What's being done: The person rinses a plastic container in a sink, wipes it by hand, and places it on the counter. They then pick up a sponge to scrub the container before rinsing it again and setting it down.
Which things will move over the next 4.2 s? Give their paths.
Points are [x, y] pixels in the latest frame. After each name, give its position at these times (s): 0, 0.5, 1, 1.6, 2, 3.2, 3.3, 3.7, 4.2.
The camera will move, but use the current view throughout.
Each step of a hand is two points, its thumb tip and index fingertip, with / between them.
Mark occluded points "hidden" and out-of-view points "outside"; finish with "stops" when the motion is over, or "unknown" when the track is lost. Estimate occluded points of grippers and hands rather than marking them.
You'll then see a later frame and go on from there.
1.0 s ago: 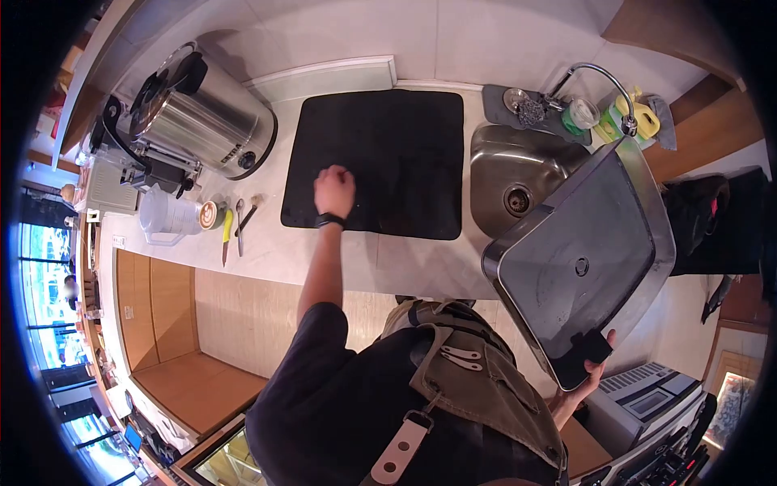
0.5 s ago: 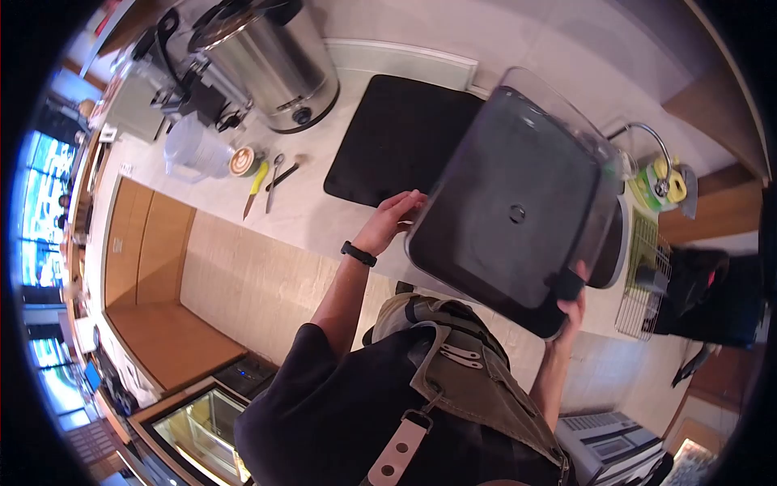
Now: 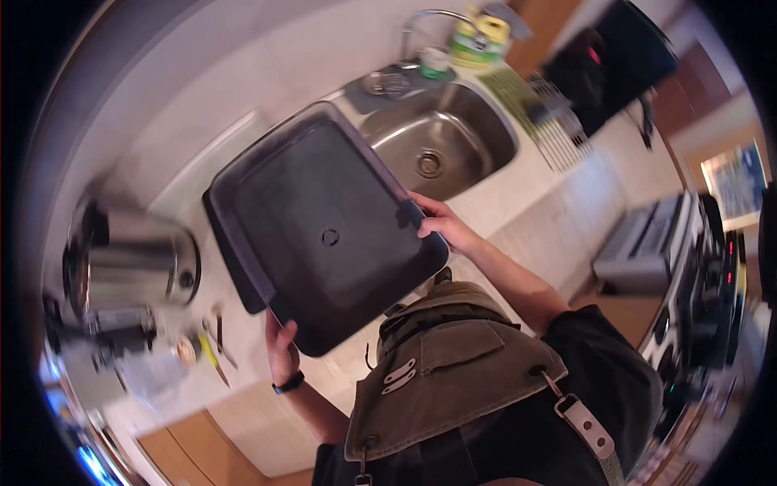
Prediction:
large clear plastic container with dark base: [325, 228] [522, 167] [625, 136] [554, 113] [548, 120] stops
small gray perforated plastic holder: hidden hidden [557, 105] [521, 92] [548, 91] [545, 110] stops
left hand: [289, 321]/[280, 295] [454, 202]/[450, 188] [557, 116]/[547, 90] [534, 100]/[510, 97] [561, 100]/[524, 85] [525, 57]/[534, 57] [432, 144]/[434, 131] [508, 156]/[495, 128] [641, 264]/[642, 252]
right hand: [426, 234]/[401, 191] [602, 221]/[594, 182] [662, 189]/[659, 168] [607, 133]/[592, 113] [599, 129]/[583, 111] [588, 91]/[572, 77] [485, 154]/[480, 145] [531, 197]/[523, 163] [591, 340]/[592, 338]

